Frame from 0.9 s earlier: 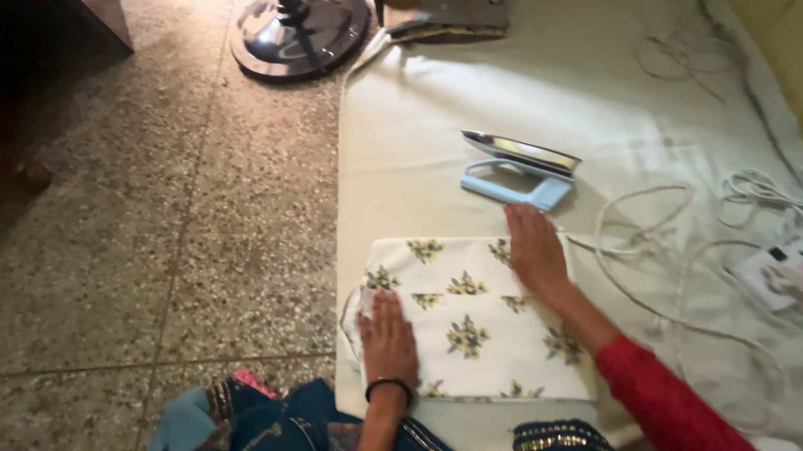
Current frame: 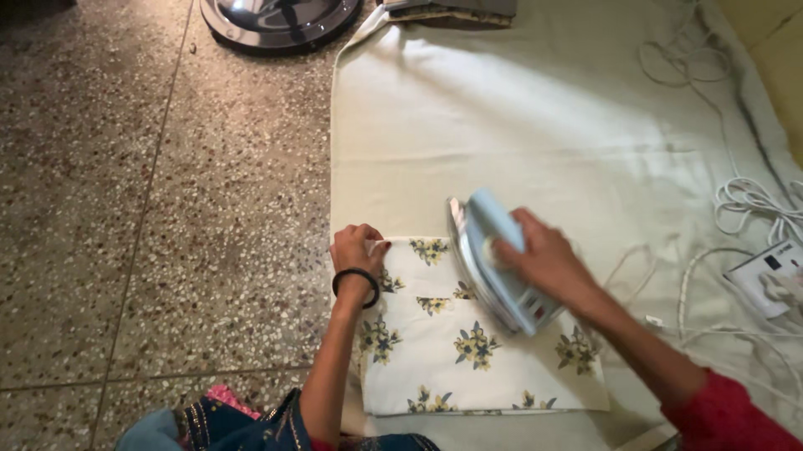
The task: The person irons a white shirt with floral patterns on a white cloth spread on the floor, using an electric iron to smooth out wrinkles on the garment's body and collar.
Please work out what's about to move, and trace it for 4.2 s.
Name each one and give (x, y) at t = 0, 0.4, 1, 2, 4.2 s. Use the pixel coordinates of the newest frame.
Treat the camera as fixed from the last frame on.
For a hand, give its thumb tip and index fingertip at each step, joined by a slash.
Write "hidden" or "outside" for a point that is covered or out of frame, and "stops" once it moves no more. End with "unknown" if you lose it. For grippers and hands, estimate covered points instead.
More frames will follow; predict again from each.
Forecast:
light blue electric iron: (497, 264) (433, 308) (409, 296) (412, 281) (478, 307)
left hand: (387, 244)/(377, 238) (369, 244)/(364, 233) (346, 269)/(350, 260) (336, 261)/(346, 257) unknown
right hand: (496, 241)/(503, 227) (432, 293)/(438, 238) (401, 269)/(410, 215) (409, 257)/(410, 200) outside

